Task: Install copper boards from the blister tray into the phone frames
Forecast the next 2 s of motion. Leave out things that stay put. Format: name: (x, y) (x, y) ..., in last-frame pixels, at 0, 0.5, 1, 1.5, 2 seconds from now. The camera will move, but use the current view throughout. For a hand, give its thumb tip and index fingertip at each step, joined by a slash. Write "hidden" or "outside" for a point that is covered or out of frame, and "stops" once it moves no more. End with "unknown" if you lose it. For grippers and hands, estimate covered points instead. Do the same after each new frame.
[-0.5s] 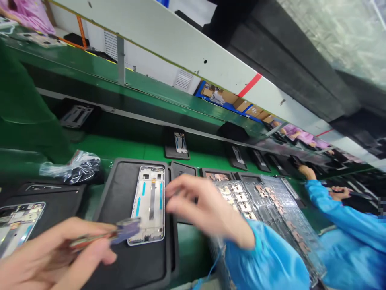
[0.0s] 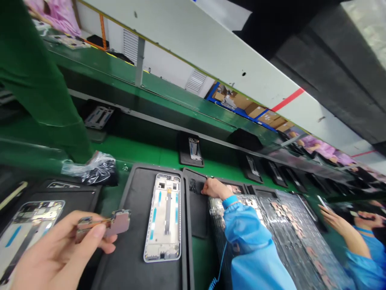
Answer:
small copper circuit board: hidden (106, 223) (115, 237) (116, 245) (121, 242)
right hand: (201, 192)/(202, 189) (199, 180)/(202, 176) (152, 226)/(150, 239) (142, 234)/(134, 247) (143, 232)/(136, 245)

